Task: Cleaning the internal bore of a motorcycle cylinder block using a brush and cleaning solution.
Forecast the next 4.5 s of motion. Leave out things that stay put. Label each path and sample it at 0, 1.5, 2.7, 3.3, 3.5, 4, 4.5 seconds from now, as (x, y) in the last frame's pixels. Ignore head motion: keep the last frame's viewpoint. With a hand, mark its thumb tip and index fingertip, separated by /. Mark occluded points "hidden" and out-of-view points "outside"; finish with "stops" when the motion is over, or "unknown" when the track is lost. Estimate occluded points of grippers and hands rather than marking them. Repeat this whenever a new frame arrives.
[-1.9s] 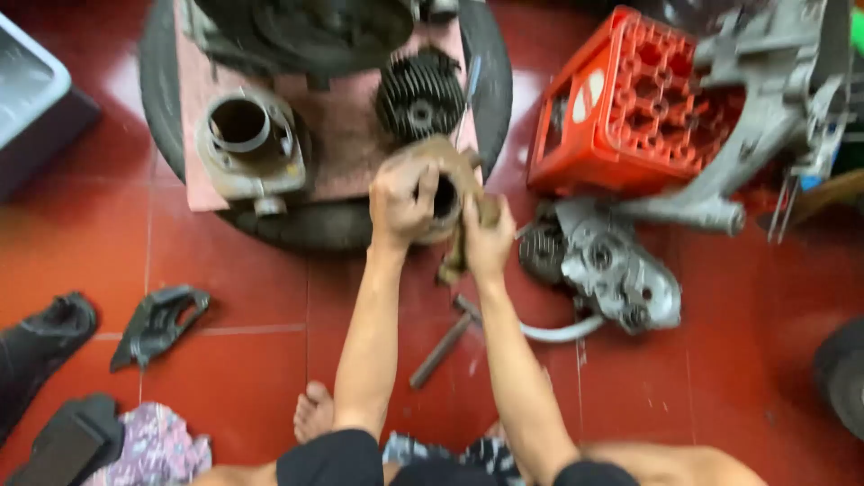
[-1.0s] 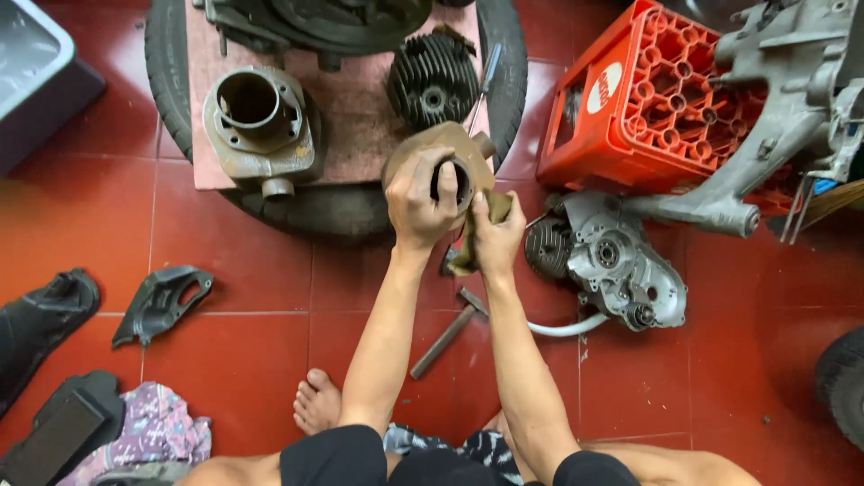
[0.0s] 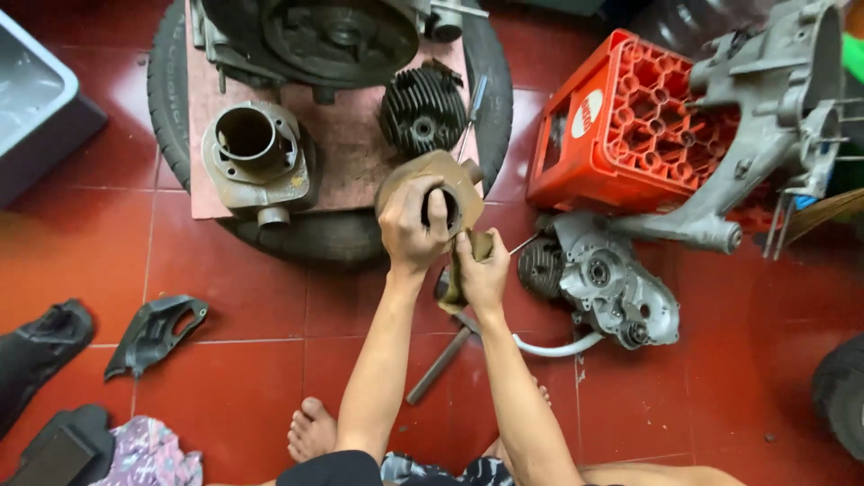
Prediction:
olive-brown piece of sandpaper: (470, 257) (480, 235) (491, 232) (492, 237) (498, 227) (498, 233) (483, 253)
right hand: (456, 234)/(468, 243) (470, 210)/(479, 218) (475, 204)/(489, 218) (478, 214)/(493, 225) (485, 207)/(503, 221) (477, 215)/(497, 221) (459, 242)/(479, 248)

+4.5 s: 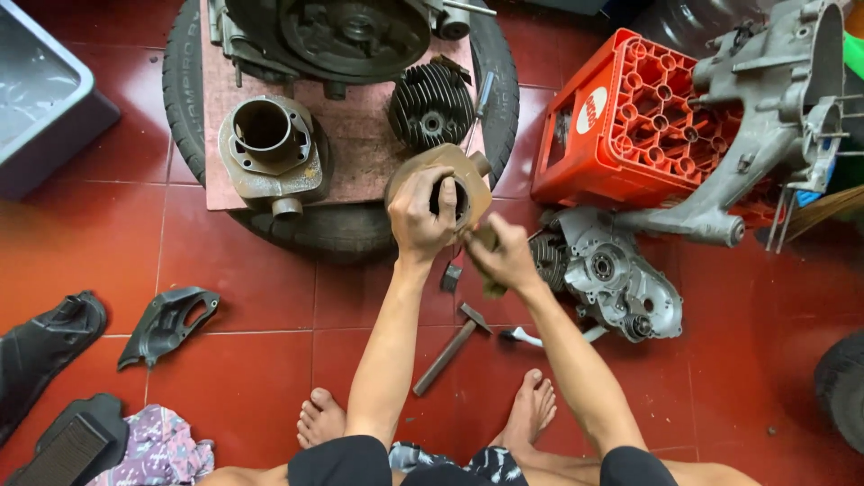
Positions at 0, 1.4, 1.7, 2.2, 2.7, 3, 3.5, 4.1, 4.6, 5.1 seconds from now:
olive-brown piece of sandpaper: (486, 247) (506, 229) (503, 220) (505, 212) (511, 212) (514, 214) (513, 220) (512, 225) (503, 191) (504, 182)
right hand: (463, 236)/(482, 242) (496, 209)/(497, 219) (477, 206)/(492, 205) (480, 191)/(495, 199) (482, 195)/(499, 202) (489, 197)/(507, 205) (487, 206)/(504, 212) (487, 208)/(504, 215) (466, 180)/(502, 170) (468, 172)/(509, 155)

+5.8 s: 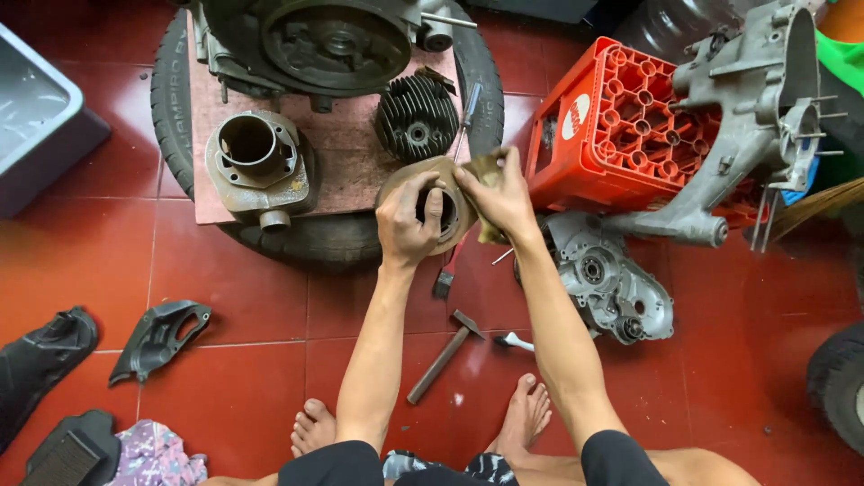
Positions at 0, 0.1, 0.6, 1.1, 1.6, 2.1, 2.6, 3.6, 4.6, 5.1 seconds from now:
olive-brown piece of sandpaper: (485, 182) (486, 189) (484, 181) (487, 172) (508, 186) (506, 212) (491, 223) (484, 209) (492, 230) (492, 218)
left hand: (438, 186)/(440, 174) (434, 184)/(436, 170) (444, 192)/(442, 174) (448, 187)/(451, 172) (495, 196)/(482, 173) (493, 196)/(482, 176) (487, 199)/(475, 178) (486, 206)/(481, 176) (485, 202)/(485, 175) (487, 198)/(486, 171)
right hand: (454, 172)/(489, 157) (460, 179)/(494, 165) (449, 175)/(487, 152) (462, 165)/(496, 148) (492, 177)/(514, 159) (492, 198)/(515, 183) (475, 200)/(505, 176) (469, 178)/(513, 145) (476, 215)/(524, 174) (471, 195)/(523, 152)

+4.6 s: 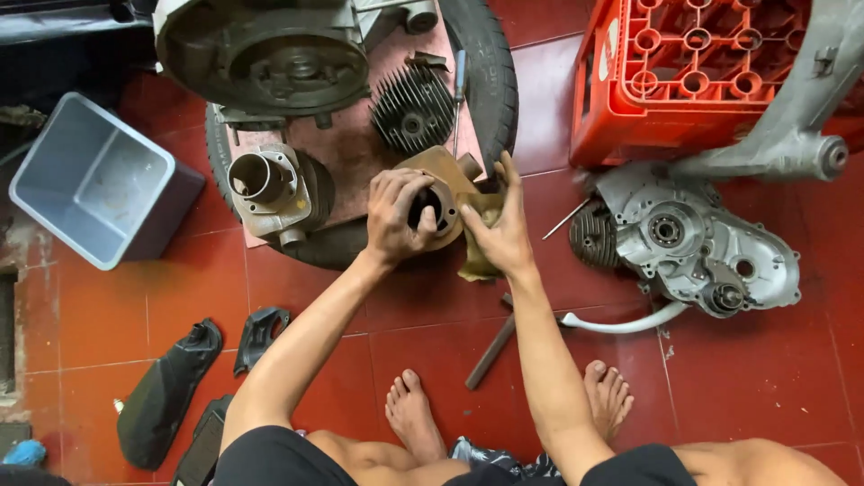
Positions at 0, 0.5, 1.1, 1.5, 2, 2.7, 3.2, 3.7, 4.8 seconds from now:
olive-brown piece of sandpaper: (479, 224) (476, 212) (468, 197) (470, 199) (473, 217) (477, 213) (476, 211) (477, 216) (474, 210)
right hand: (460, 212)/(505, 155) (450, 192)/(497, 131) (443, 178)/(488, 112) (445, 184)/(485, 120) (452, 195)/(484, 136) (453, 199)/(486, 135) (456, 197)/(466, 157) (456, 204)/(474, 191) (451, 192)/(467, 190)

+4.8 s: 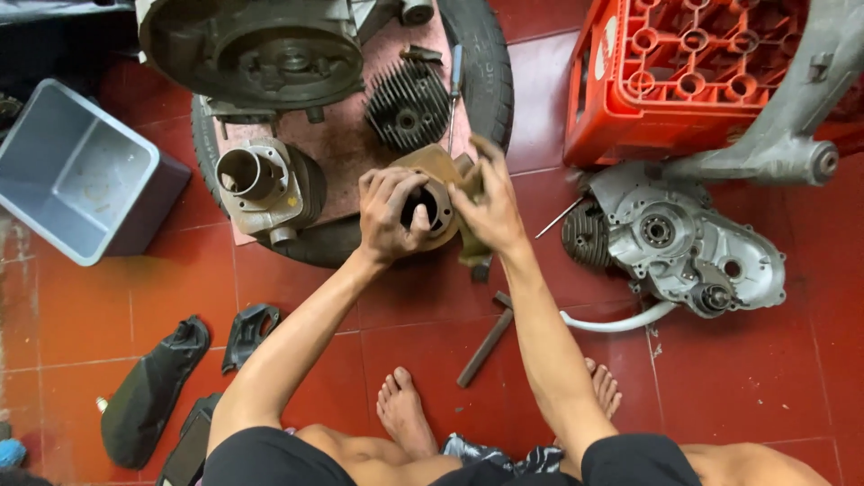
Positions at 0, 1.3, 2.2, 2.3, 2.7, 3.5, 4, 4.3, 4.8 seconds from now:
olive-brown piece of sandpaper: (471, 207) (474, 225) (469, 205) (466, 205) (468, 206) (472, 214) (477, 223) (472, 215) (472, 213)
right hand: (448, 188)/(464, 187) (457, 210)/(472, 206) (446, 183)/(462, 168) (445, 182)/(455, 155) (449, 188)/(457, 162) (453, 200)/(466, 187) (455, 211)/(476, 205) (449, 194)/(468, 189) (450, 203)/(467, 195)

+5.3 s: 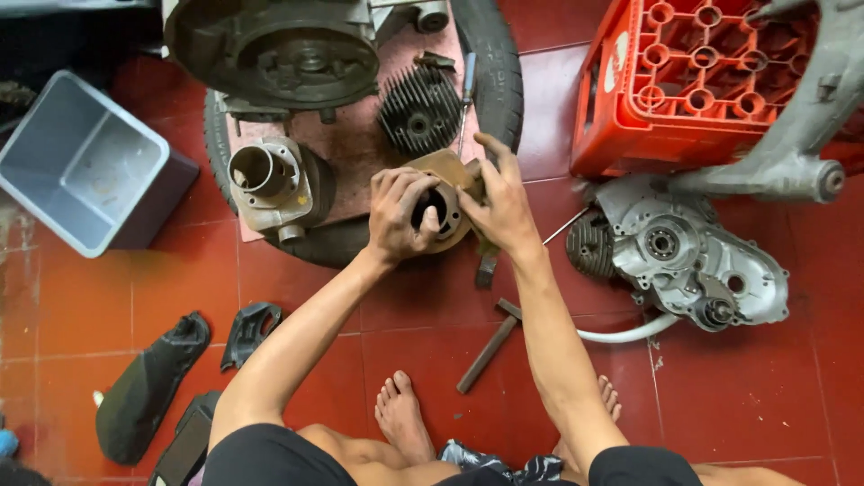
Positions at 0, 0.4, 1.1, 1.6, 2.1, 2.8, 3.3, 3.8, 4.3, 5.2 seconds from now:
olive-brown piece of sandpaper: (478, 205) (477, 200) (478, 200) (478, 215) (480, 239) (481, 227) stops
left hand: (437, 209)/(439, 179) (438, 208)/(440, 176) (437, 207)/(441, 174) (438, 206)/(441, 174) (437, 194)/(439, 161) (437, 205)/(439, 173) stops
right hand: (457, 191)/(473, 182) (456, 184)/(472, 176) (453, 182)/(474, 176) (459, 191)/(481, 192) (456, 172)/(488, 154) (462, 205)/(489, 178) (461, 201)/(490, 165) (462, 201)/(487, 162) (461, 208)/(487, 161) (459, 205)/(490, 152)

